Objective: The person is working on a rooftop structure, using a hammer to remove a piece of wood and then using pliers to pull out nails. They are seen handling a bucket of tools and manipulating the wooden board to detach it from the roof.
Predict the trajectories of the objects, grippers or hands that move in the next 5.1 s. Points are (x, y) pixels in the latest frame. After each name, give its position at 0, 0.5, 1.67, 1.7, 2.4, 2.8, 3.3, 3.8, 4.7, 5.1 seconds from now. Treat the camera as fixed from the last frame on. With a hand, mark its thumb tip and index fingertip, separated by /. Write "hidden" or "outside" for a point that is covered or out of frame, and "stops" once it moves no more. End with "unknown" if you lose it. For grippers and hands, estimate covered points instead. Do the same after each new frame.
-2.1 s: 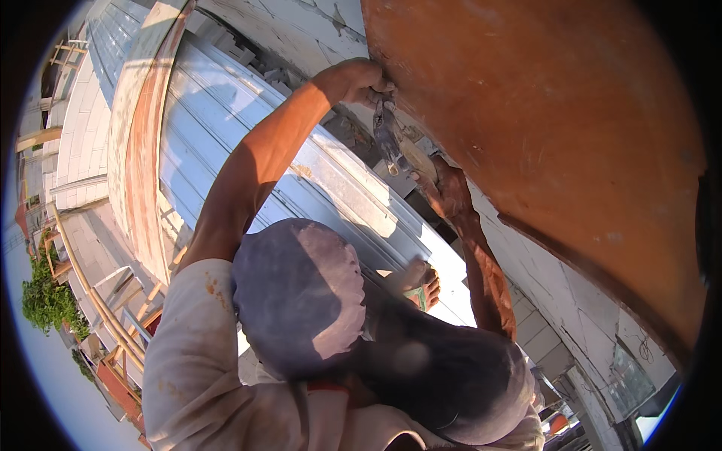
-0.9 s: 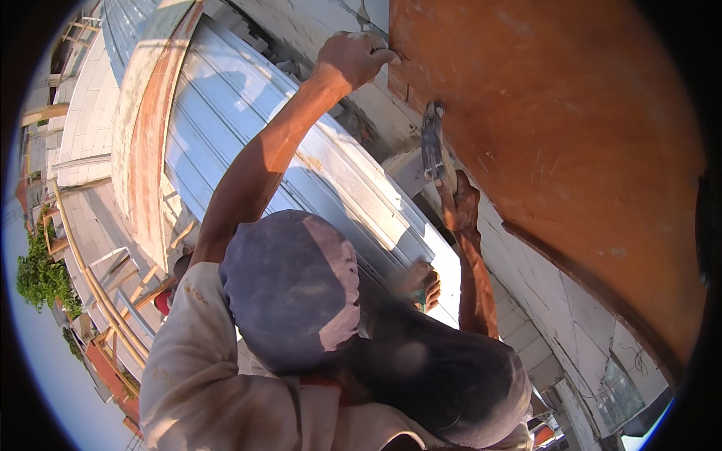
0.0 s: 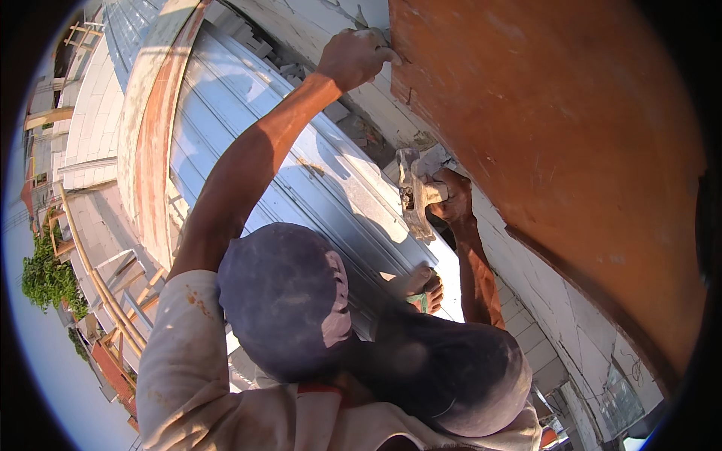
claw hammer with wooden handle: (422, 194) (416, 144) (418, 136) (418, 138) (449, 132) (448, 114) (435, 142) (437, 119) (387, 206) (361, 211)
left hand: (391, 54)/(385, 59) (392, 54)/(381, 57) (390, 56)/(384, 56) (388, 53)/(385, 54) (412, 55)/(402, 49) (412, 53)/(405, 44) (405, 52)/(403, 46) (410, 53)/(405, 46) (395, 50)/(383, 49) outside
right hand: (424, 178)/(430, 169) (425, 168)/(430, 164) (431, 164)/(440, 160) (427, 168)/(437, 163) (451, 146)/(463, 136) (449, 135)/(463, 121) (432, 151)/(451, 130) (428, 137)/(452, 119) (394, 231)/(403, 218) (372, 231)/(373, 213)

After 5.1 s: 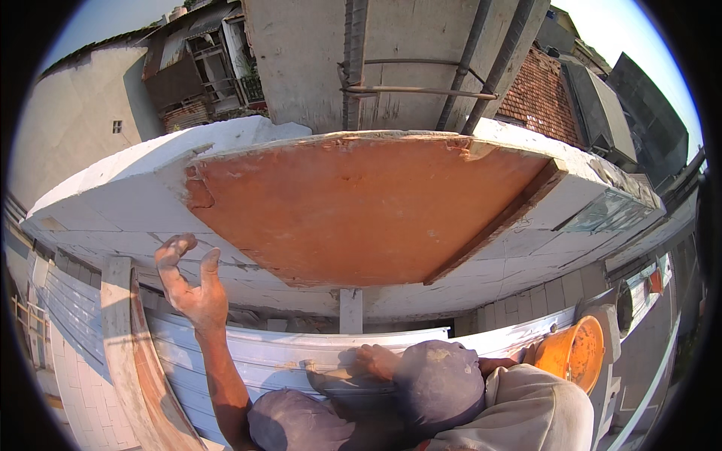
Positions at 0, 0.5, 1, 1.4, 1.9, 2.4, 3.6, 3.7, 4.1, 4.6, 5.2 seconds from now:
claw hammer with wooden handle: (344, 368) (333, 370) (345, 369) (390, 352) (355, 366) (355, 366) hidden hidden hidden hidden hidden
left hand: (222, 248)/(188, 236) (291, 158)/(220, 91) (278, 148)/(193, 97) (266, 267)/(228, 247) (302, 342)/(289, 329) (303, 337)/(293, 325) (394, 304)/(375, 309) (410, 311)/(391, 292) (457, 310)/(455, 291) (486, 312)/(484, 298) (584, 327)/(582, 311)
right hand: (360, 371)/(350, 362) (359, 362)/(352, 350) (371, 363)/(363, 349) (376, 360)/(364, 347) (410, 364)/(416, 358) (469, 398)/(465, 399) (568, 389)/(564, 394) (569, 386)/(566, 390) (575, 378)/(571, 386) (576, 377)/(575, 378) (575, 380)/(575, 376)

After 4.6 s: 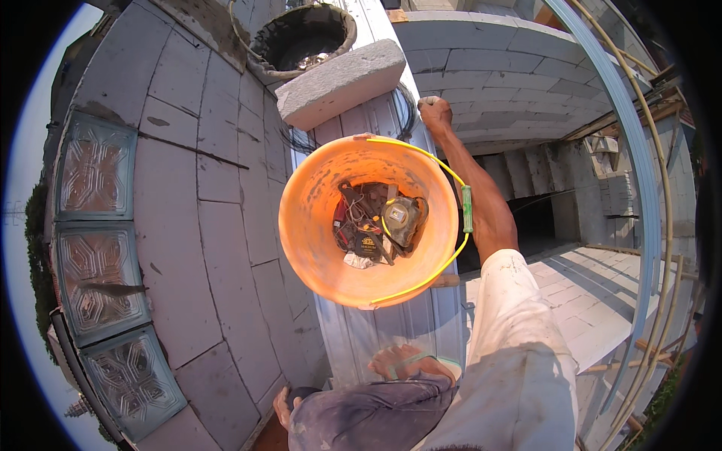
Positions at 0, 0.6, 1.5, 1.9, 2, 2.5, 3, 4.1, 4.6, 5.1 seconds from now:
thin strand of tie wire: (415, 110) (414, 126) (447, 175) (484, 231) (489, 255) (551, 266) (294, 270) (271, 397) (250, 394) (269, 402)
left hand: (295, 390)/(283, 382) (300, 213)/(276, 203) (340, 111)/(319, 81) unknown
right hand: (421, 103)/(422, 99) (423, 118)/(416, 120) (440, 179)/(431, 181) (480, 270)/(474, 272) (488, 296)/(484, 299) (608, 285)/(605, 292) (331, 292)/(314, 284) (208, 362)/(218, 354) (256, 404)/(272, 404) (270, 414)/(291, 413)

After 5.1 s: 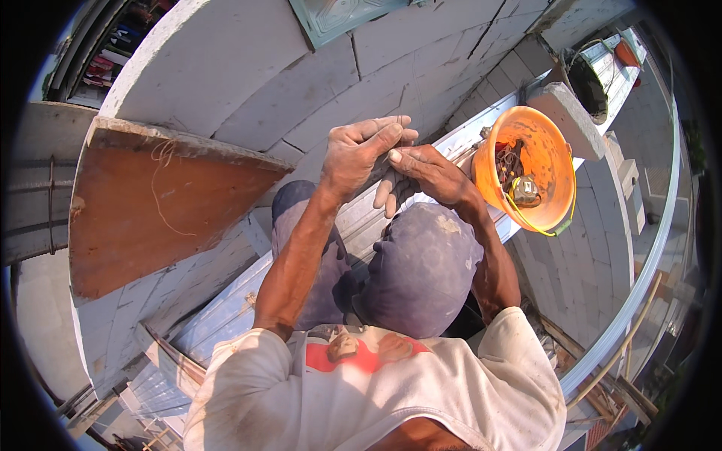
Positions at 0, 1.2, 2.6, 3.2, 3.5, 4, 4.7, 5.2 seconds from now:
thin strand of tie wire: (398, 144) (443, 171) (453, 200) (518, 176) (592, 161) (591, 141) (642, 147) (585, 117)
left hand: (396, 126)/(403, 122) (279, 176)/(280, 172) (437, 140)/(441, 140) (496, 103)/(510, 111) (604, 28)/(616, 41) unknown
right hand: (397, 150)/(379, 173) (622, 168)/(624, 167) (464, 241)/(454, 241) (530, 252)/(527, 250) (547, 304)/(543, 289) (541, 279)/(542, 270) (595, 311)/(595, 298) (555, 293)/(554, 283)

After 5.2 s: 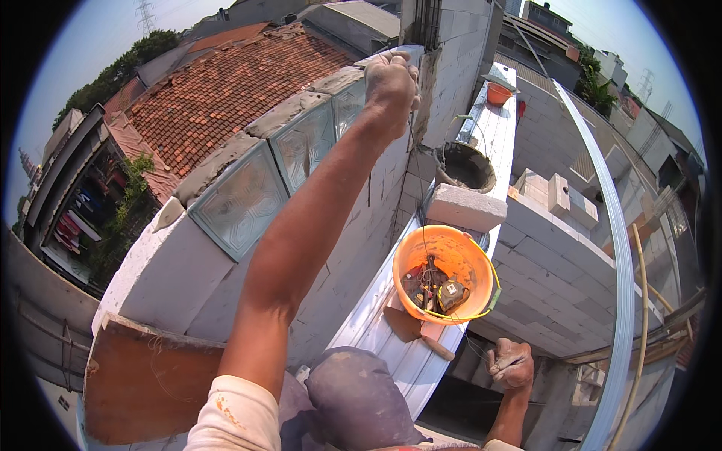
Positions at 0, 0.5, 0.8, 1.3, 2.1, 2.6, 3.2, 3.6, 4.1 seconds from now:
thin strand of tie wire: (429, 225) (439, 201) (419, 209) (404, 198) (370, 195) (359, 186) (310, 178) (316, 240) (366, 298)
left hand: (405, 62)/(414, 60) (386, 51)/(401, 50) (349, 49)/(359, 46) (339, 39)/(356, 37) (256, 32)/(269, 25) (214, 35)/(232, 36) (215, 41)/(225, 47) (218, 86)/(222, 98) (206, 170)/(212, 176)
right hand: (502, 355)/(498, 348) (499, 333)/(503, 328) (480, 362)/(483, 354) (484, 344)/(487, 347) (486, 341)/(488, 339) (489, 330)/(492, 325) (450, 362)/(448, 355) (434, 358)/(431, 357) (476, 358)/(470, 356)

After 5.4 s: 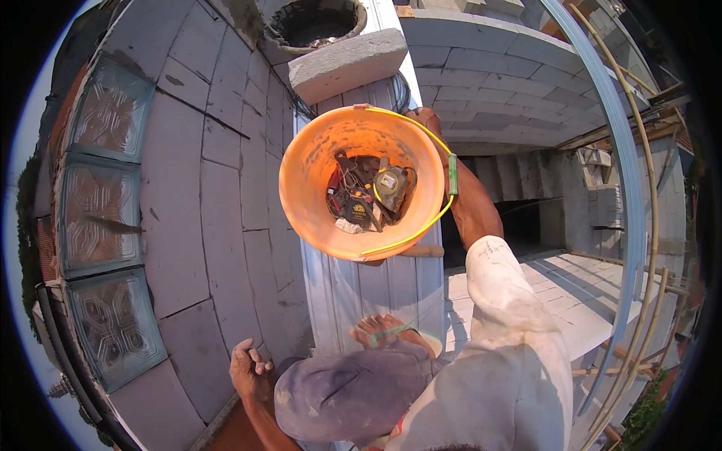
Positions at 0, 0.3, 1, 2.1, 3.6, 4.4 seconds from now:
thin strand of tie wire: (322, 259) (324, 263) (331, 282) (293, 341) (219, 317) (254, 315)
left hand: (235, 348)/(249, 343) (238, 352)/(250, 345) (241, 356)/(253, 349) (201, 296)/(226, 277) (220, 337)/(239, 329) (243, 332)/(259, 320)
right hand: (408, 114)/(415, 116) (404, 113)/(410, 123) (431, 134)/(426, 142) (322, 322)/(309, 314) (234, 267)/(232, 264) (240, 274)/(232, 266)

